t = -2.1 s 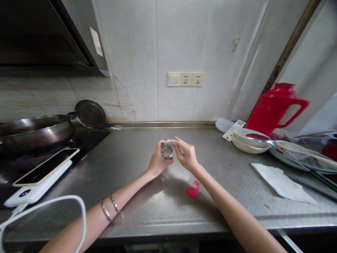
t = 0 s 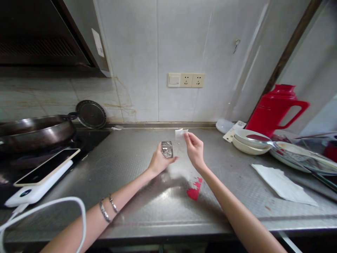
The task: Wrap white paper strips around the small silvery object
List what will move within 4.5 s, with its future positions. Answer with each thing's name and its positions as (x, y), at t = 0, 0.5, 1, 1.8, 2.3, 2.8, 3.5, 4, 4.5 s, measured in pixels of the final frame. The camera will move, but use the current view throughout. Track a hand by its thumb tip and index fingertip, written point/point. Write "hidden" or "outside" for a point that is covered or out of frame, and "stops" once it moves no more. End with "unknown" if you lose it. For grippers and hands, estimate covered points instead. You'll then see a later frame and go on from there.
small folded white paper strip: (181, 134) (167, 143) (174, 139) (162, 153) (175, 137) (166, 136) (170, 137) (174, 139) (169, 140)
left hand: (177, 158)/(168, 146) (178, 159)/(170, 146) (176, 156)/(168, 148) (173, 156)/(169, 150) (178, 158)/(171, 150) (174, 155)/(168, 142) (175, 158)/(165, 135) (176, 158)/(167, 139) (177, 161)/(169, 141)
right hand: (183, 135)/(178, 138) (173, 145)/(166, 142) (180, 140)/(174, 142) (170, 155)/(162, 153) (180, 138)/(176, 140) (168, 153)/(167, 138) (170, 142)/(168, 141) (175, 141)/(174, 144) (175, 143)/(170, 142)

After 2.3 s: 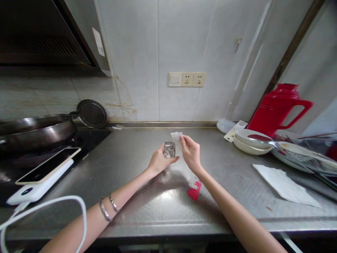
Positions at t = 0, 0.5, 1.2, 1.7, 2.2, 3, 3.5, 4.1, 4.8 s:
small folded white paper strip: (176, 137) (167, 135) (170, 136) (174, 139) (169, 139) (167, 142) (168, 143) (164, 144) (170, 141)
left hand: (179, 157)/(171, 149) (175, 154)/(168, 142) (176, 157)/(166, 134) (177, 158)/(167, 138) (178, 160)/(170, 141) (177, 163)/(172, 146) (178, 161)/(174, 145) (177, 156)/(172, 144) (175, 152)/(166, 141)
right hand: (181, 138)/(176, 140) (169, 153)/(168, 138) (171, 142)/(168, 141) (176, 141)/(174, 143) (176, 143)/(170, 142) (174, 145)/(167, 145) (174, 144)/(170, 145) (173, 147)/(164, 145) (177, 144)/(169, 142)

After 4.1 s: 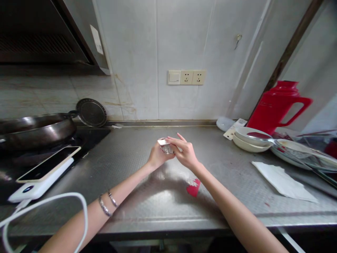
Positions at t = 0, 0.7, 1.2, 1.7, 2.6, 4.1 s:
small folded white paper strip: (163, 142) (169, 139) (170, 139) (162, 142) (167, 139) (163, 135)
right hand: (172, 145)/(163, 142) (176, 141)/(168, 139) (173, 142)/(166, 142) (172, 144)/(164, 143) (175, 141)/(169, 141) (175, 152)/(166, 136)

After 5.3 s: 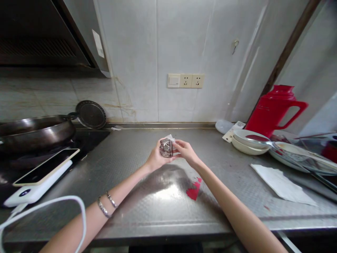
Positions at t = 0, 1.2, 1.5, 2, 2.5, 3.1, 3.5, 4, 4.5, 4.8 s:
small faceted silvery object: (166, 148) (169, 152) (170, 154) (168, 151) (167, 150) (167, 153) (168, 151) (165, 149) (165, 152) (163, 143)
small folded white paper strip: (169, 137) (173, 137) (168, 141) (170, 141) (170, 139) (162, 148) (172, 136) (163, 144) (161, 145) (160, 149)
left hand: (175, 159)/(167, 139) (174, 163)/(170, 144) (174, 165)/(170, 145) (175, 162)/(170, 144) (175, 160)/(169, 142) (176, 161)/(173, 146) (177, 161)/(170, 144) (175, 155)/(167, 145) (173, 157)/(170, 151) (170, 154)/(165, 148)
right hand: (172, 142)/(169, 143) (178, 140)/(175, 141) (174, 144)/(169, 143) (177, 142)/(173, 142) (177, 143)/(171, 143) (172, 151)/(163, 149) (179, 141)/(172, 140) (174, 146)/(166, 146) (170, 151)/(161, 147) (169, 154)/(160, 151)

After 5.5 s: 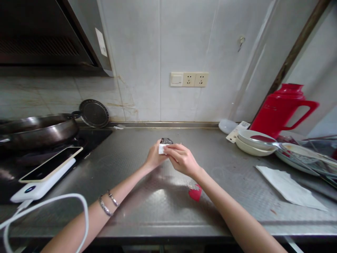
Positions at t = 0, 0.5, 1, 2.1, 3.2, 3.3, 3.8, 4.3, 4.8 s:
small faceted silvery object: (166, 143) (165, 144) (167, 144) (168, 145) (171, 152) (171, 152) (170, 153) (170, 149) (167, 147)
small folded white paper strip: (162, 149) (167, 142) (176, 137) (172, 138) (168, 142) (170, 143) (166, 144) (173, 140) (167, 139)
left hand: (171, 154)/(167, 147) (174, 151)/(168, 143) (175, 150)/(168, 142) (177, 159)/(166, 134) (179, 162)/(173, 145) (179, 162)/(173, 145) (178, 160)/(172, 150) (179, 159)/(171, 145) (177, 153)/(170, 145)
right hand: (170, 154)/(162, 153) (176, 148)/(168, 145) (182, 141)/(177, 140) (168, 150)/(169, 138) (175, 144)/(168, 145) (176, 142)/(170, 144) (176, 150)/(166, 148) (180, 140)/(175, 141) (176, 145)/(169, 143)

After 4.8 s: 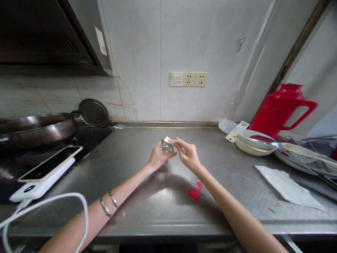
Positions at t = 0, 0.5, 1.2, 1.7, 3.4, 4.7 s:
small faceted silvery object: (167, 147) (170, 148) (167, 145) (168, 145) (168, 147) (171, 154)
small folded white paper strip: (167, 139) (169, 139) (165, 152) (169, 136) (174, 137) (169, 146)
left hand: (177, 153)/(170, 145) (179, 156)/(173, 150) (175, 153)/(172, 147) (177, 151)/(172, 150) (177, 157)/(170, 139) (178, 162)/(174, 149)
right hand: (176, 145)/(169, 143) (176, 143)/(169, 140) (173, 150)/(166, 151) (176, 145)/(169, 137) (176, 140)/(172, 142) (174, 146)/(168, 148)

